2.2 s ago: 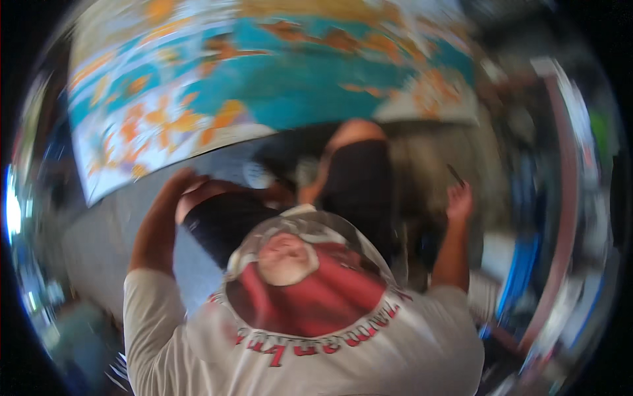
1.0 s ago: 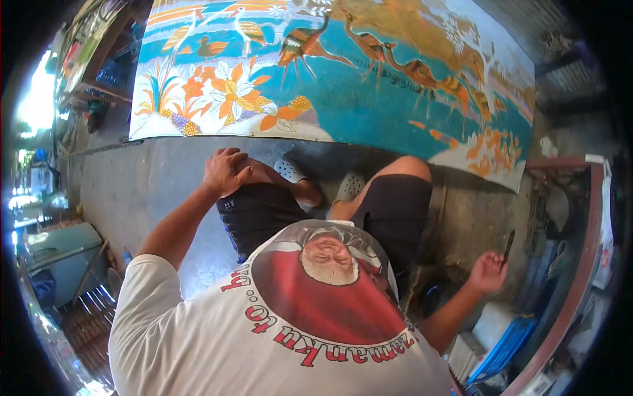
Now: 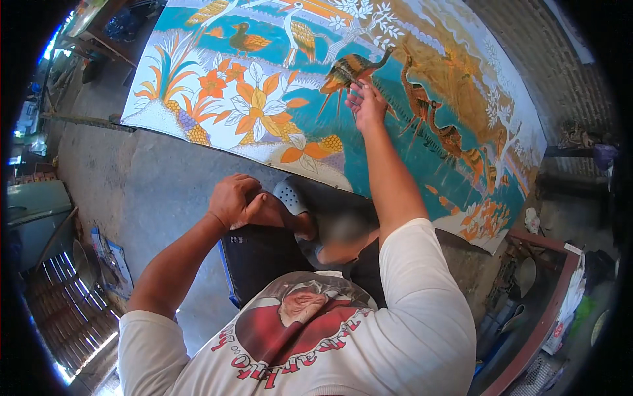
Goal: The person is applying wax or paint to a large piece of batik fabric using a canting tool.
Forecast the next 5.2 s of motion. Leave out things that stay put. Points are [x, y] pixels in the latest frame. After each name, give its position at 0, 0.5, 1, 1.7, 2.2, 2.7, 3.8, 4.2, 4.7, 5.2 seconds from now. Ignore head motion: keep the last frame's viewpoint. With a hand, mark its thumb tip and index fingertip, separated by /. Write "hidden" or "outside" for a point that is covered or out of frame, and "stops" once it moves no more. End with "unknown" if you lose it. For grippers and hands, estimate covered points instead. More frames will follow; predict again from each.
dark pen-like canting tool: [354, 79] [352, 84] [347, 97] [402, 121] [436, 325] hidden [382, 93] [360, 80] [364, 87] [359, 96]
left hand: [260, 198]/[257, 190] [263, 199]/[257, 191] [265, 197]/[256, 192] [272, 189]/[258, 185] [269, 187]/[251, 178] [273, 182]/[252, 171] [270, 211]/[268, 195] [268, 208]/[265, 194] [270, 208]/[265, 196] [272, 203]/[264, 192]
right hand: [366, 84]/[362, 80] [365, 90]/[361, 83] [357, 102]/[351, 95] [423, 140]/[415, 129] [440, 333]/[437, 329] [371, 338]/[374, 336] [398, 102]/[392, 94] [373, 87]/[369, 83] [375, 93]/[370, 88] [373, 103]/[366, 99]

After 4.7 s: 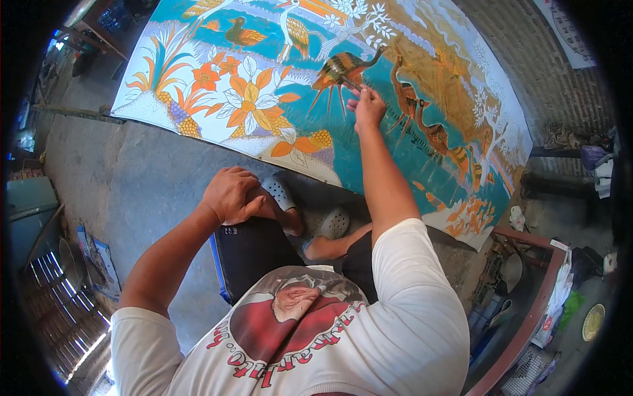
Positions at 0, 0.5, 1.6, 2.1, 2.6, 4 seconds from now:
dark pen-like canting tool: [354, 84] [349, 92] hidden hidden [483, 217] [353, 87]
left hand: [261, 201]/[255, 189] [262, 196]/[254, 186] [254, 182]/[231, 168] [256, 192]/[237, 179] [256, 211]/[258, 189] [254, 198]/[255, 184]
right hand: [365, 90]/[360, 85] [363, 100]/[357, 95] [385, 328]/[385, 325] [399, 344]/[401, 338] [487, 242]/[486, 227] [363, 89]/[358, 87]

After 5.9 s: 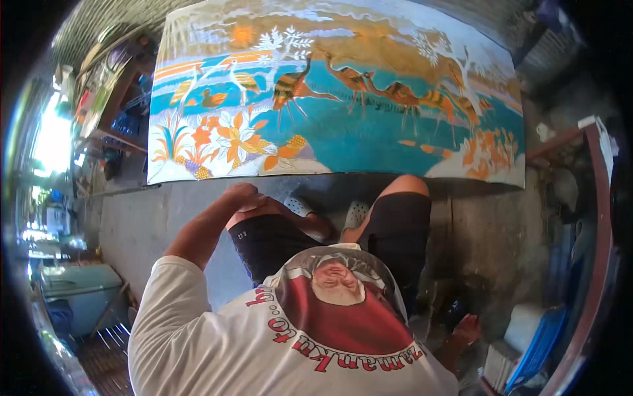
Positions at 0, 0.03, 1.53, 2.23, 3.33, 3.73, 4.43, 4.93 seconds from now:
dark pen-like canting tool: hidden hidden [295, 88] [294, 89] [294, 92] [371, 116] hidden hidden
left hand: [266, 201]/[254, 197] [261, 199]/[250, 193] [244, 196]/[244, 183] [246, 195]/[245, 184] [248, 193]/[246, 186] [250, 192]/[247, 187] [257, 184]/[238, 184] [253, 192]/[243, 187]
right hand: [468, 319]/[474, 314] [468, 312]/[472, 307] [305, 87]/[302, 86] [304, 88]/[300, 87] [306, 90]/[302, 90] [394, 120]/[385, 118] [437, 326]/[438, 327] [456, 325]/[454, 321]

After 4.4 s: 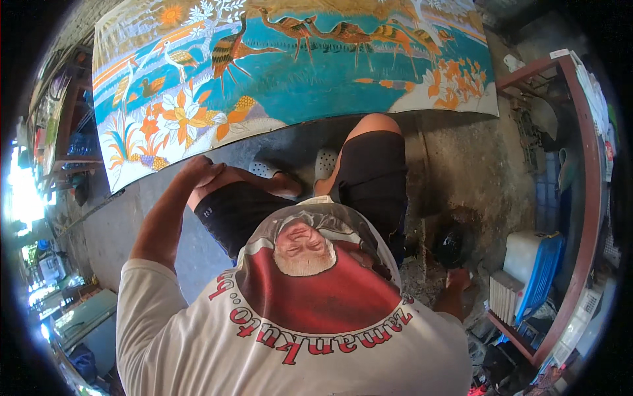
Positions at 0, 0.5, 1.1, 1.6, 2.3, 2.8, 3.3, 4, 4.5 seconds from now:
dark pen-like canting tool: hidden hidden [366, 33] [238, 58] [245, 55] [251, 49] [251, 48] [239, 53] [381, 76]
left hand: [223, 166]/[207, 172] [222, 174]/[213, 173] [222, 185]/[217, 172] [214, 182]/[212, 170] [216, 178]/[213, 169] stops
right hand: [452, 268]/[453, 269] [471, 263]/[468, 260] [392, 43]/[379, 37] [245, 55]/[244, 55] [251, 52]/[249, 52] [259, 45]/[257, 45] [254, 46]/[253, 45] [248, 49]/[247, 50] [401, 79]/[394, 76]

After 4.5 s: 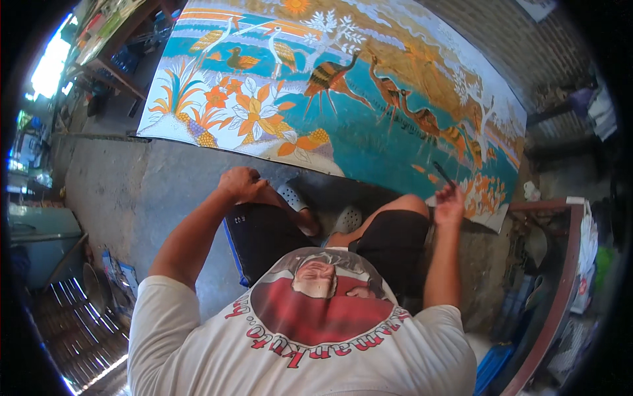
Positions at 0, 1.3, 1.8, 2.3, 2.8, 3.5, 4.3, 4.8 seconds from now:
dark pen-like canting tool: [444, 176] hidden [520, 210] [345, 24] [300, 18] [297, 22] stops
left hand: [267, 184]/[256, 180] [243, 183]/[226, 177] [294, 196]/[277, 192] [356, 204]/[338, 192] [347, 196]/[339, 188] unknown
right hand: [458, 188]/[454, 182] [423, 337]/[420, 333] [523, 225]/[519, 218] [370, 29]/[360, 28] [314, 18]/[311, 16] [309, 22]/[305, 20] stops

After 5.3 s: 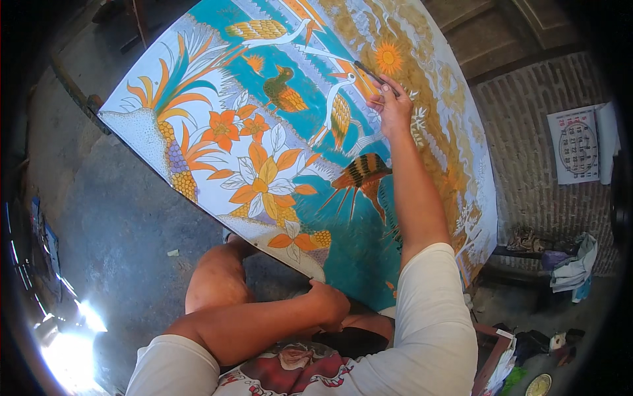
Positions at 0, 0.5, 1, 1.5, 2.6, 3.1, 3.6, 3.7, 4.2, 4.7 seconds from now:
dark pen-like canting tool: [373, 75] [373, 77] [370, 75] [375, 75] [410, 198] [425, 367] outside outside outside hidden
left hand: [336, 332]/[330, 311] [336, 332]/[331, 312] [336, 331]/[330, 312] [336, 331]/[329, 312] [341, 315]/[327, 299] [315, 285]/[295, 272] [261, 259]/[248, 255] [221, 217]/[218, 204] [223, 228]/[214, 210] [238, 274]/[225, 251]
right hand: [385, 86]/[381, 77] [386, 87]/[382, 78] [383, 86]/[380, 77] [388, 85]/[385, 78] [427, 211]/[422, 204] [432, 374]/[429, 372] outside outside outside outside

